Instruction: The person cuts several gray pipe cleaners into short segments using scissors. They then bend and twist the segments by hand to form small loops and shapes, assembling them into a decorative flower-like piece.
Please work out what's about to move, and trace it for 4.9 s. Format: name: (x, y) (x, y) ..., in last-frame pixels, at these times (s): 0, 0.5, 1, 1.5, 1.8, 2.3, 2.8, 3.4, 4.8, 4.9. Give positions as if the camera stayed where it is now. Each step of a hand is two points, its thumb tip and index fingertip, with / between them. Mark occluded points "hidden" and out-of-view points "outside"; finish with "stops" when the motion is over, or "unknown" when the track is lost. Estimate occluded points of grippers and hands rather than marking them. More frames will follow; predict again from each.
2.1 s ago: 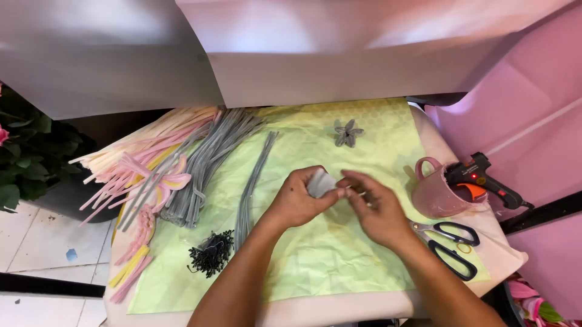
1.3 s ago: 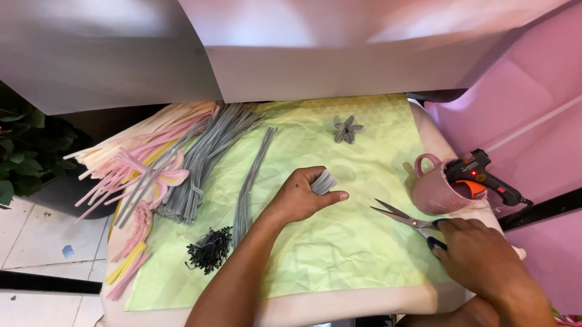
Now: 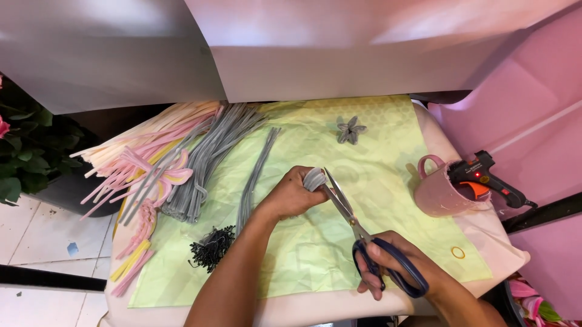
dark blue scissors: (364, 240) (351, 224) (349, 218) (350, 221) (365, 232) (504, 271) (502, 238) (472, 237) stops
small bundle of gray pipe cleaners: (315, 180) (318, 182) (322, 185) (325, 187) (326, 191) (306, 187) (304, 188) (306, 183) (310, 198) (300, 201)
left hand: (329, 192)/(319, 195) (337, 199)/(331, 201) (339, 200)/(330, 204) (335, 203)/(341, 208) (342, 210)/(335, 211) (321, 182)/(320, 174) (315, 179)/(317, 175) (316, 163)/(317, 168) (329, 184)/(329, 195) (320, 186)/(320, 198)
right hand: (369, 247)/(364, 272) (350, 231)/(347, 254) (349, 226)/(345, 248) (349, 228)/(358, 254) (382, 249)/(345, 259) (492, 285)/(529, 307) (494, 250)/(527, 268) (464, 249)/(489, 267) (361, 146)/(358, 161) (382, 138)/(375, 152)

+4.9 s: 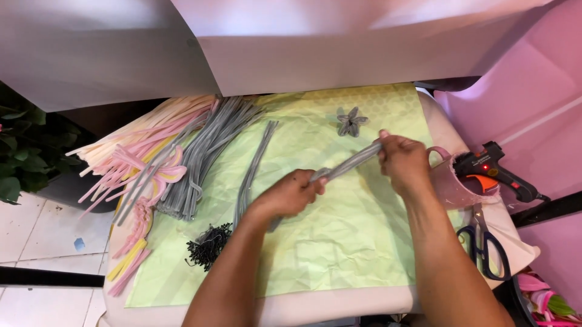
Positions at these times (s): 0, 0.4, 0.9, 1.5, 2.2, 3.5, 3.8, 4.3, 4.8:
small bundle of gray pipe cleaners: (298, 198) (302, 193) (316, 207) (344, 170) (334, 190) (312, 172) (285, 169) (255, 195) (255, 195)
small bundle of gray pipe cleaners: (351, 163) (346, 201) (343, 205) stops
short gray pipe cleaner segment: hidden hidden hidden hidden hidden (329, 160) (330, 174) (331, 164) (337, 165)
left hand: (318, 182)/(318, 194) (321, 169)/(325, 180) (347, 189)/(334, 207) (331, 181)/(329, 197) (262, 155)/(251, 154) (326, 171)/(327, 177) (288, 176)/(281, 180) (318, 172)/(326, 175) (322, 174)/(329, 177)
right hand: (383, 131)/(376, 146) (360, 160)/(360, 153) (329, 168)/(335, 194) (370, 134)/(361, 141) (342, 145)/(346, 160) (330, 161)/(334, 164) (341, 156)/(345, 161) (341, 152)/(345, 157) (350, 149)/(350, 156)

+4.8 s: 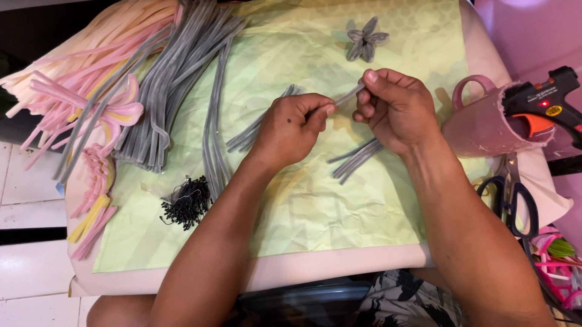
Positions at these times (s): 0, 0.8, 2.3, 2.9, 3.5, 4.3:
short gray pipe cleaner segment: (346, 96) (348, 86) (379, 65) (332, 113) (335, 119) (322, 87)
left hand: (325, 108)/(334, 112) (320, 98)/(321, 106) (330, 102)/(337, 101) (321, 88)/(322, 83) (326, 88)/(327, 88) (298, 75)/(299, 79)
right hand: (365, 73)/(365, 84) (356, 74)/(348, 86) (400, 49)/(395, 41) (339, 91)/(341, 87) (334, 100)/(332, 95) (338, 97)/(337, 87)

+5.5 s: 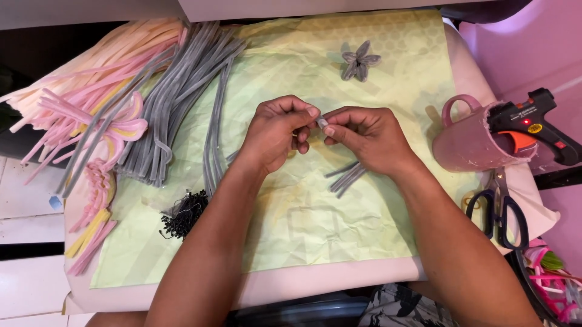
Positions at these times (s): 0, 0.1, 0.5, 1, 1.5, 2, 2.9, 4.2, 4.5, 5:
short gray pipe cleaner segment: (322, 123) (322, 124) (326, 124) (327, 118) (327, 123) (341, 103) hidden (338, 111) stops
short gray pipe cleaner segment: hidden hidden hidden hidden hidden hidden (319, 110) (337, 128) (331, 132) (318, 109)
left hand: (315, 111)/(315, 114) (320, 114)/(321, 117) (321, 116)/(323, 124) (320, 109)/(324, 110) (320, 111)/(322, 114) (275, 92)/(274, 96) (309, 115)/(305, 126) (316, 106)/(317, 101) (323, 110)/(322, 104) (301, 98)/(303, 98)
right hand: (326, 130)/(323, 127) (325, 133)/(323, 129) (328, 136)/(329, 132) (329, 128)/(324, 118) (330, 130)/(327, 133) (350, 112)/(347, 109) (332, 113)/(330, 104) (351, 101)/(352, 99) (334, 119)/(332, 116) (324, 124)/(328, 100)

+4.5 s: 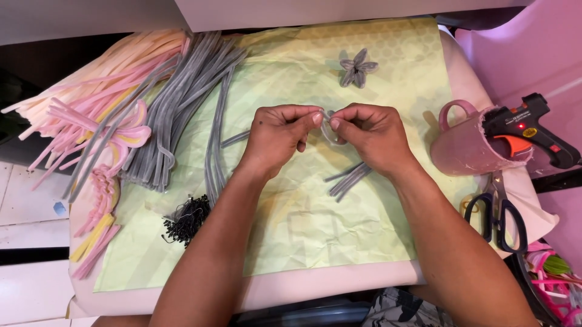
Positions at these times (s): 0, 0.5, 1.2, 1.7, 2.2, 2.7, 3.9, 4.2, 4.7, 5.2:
short gray pipe cleaner segment: (330, 137) (317, 114) (314, 114) (315, 130) (323, 132) (325, 126) (326, 125) (350, 97) (344, 114) (344, 114)
left hand: (321, 116)/(321, 110) (301, 104)/(303, 104) (294, 103)/(297, 105) (302, 110)/(305, 113) (319, 125)/(322, 125) (320, 117)/(322, 115) (319, 118)/(320, 117) (292, 114)/(289, 107) (269, 138)/(267, 136) (295, 127)/(289, 126)
right hand: (333, 125)/(331, 121) (323, 129)/(326, 106) (330, 125)/(327, 118) (326, 143)/(312, 133) (325, 144)/(322, 141) (336, 126)/(332, 114) (331, 131)/(330, 134) (356, 106)/(353, 106) (364, 111)/(363, 108) (330, 122)/(323, 115)

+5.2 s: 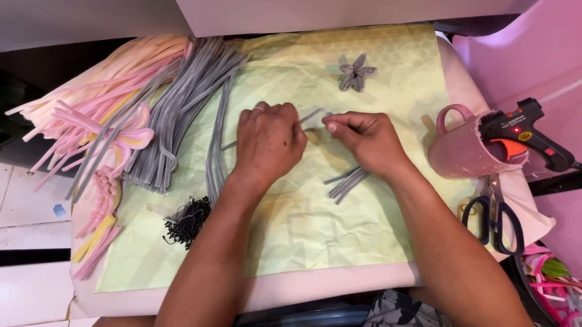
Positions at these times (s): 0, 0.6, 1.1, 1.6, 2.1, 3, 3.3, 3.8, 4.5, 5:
short gray pipe cleaner segment: (302, 120) (329, 125) (352, 103) (334, 138) (329, 145) (320, 120) (316, 119) (314, 122) (323, 132) (327, 138)
left hand: (296, 130)/(290, 129) (317, 134)/(313, 133) (319, 125)/(328, 123) (313, 114)/(314, 112) (320, 119)/(321, 117) (302, 108)/(304, 110) (295, 104)/(296, 107) (293, 105)/(293, 108) (320, 119)/(320, 120) (325, 132)/(328, 135)
right hand: (330, 125)/(323, 119) (347, 106)/(347, 122) (368, 94)/(363, 86) (343, 112)/(345, 112) (329, 131)/(331, 130) (326, 130)/(325, 113) (327, 132)/(328, 115) (325, 137)/(324, 128) (322, 140)/(322, 137) (329, 151)/(331, 150)

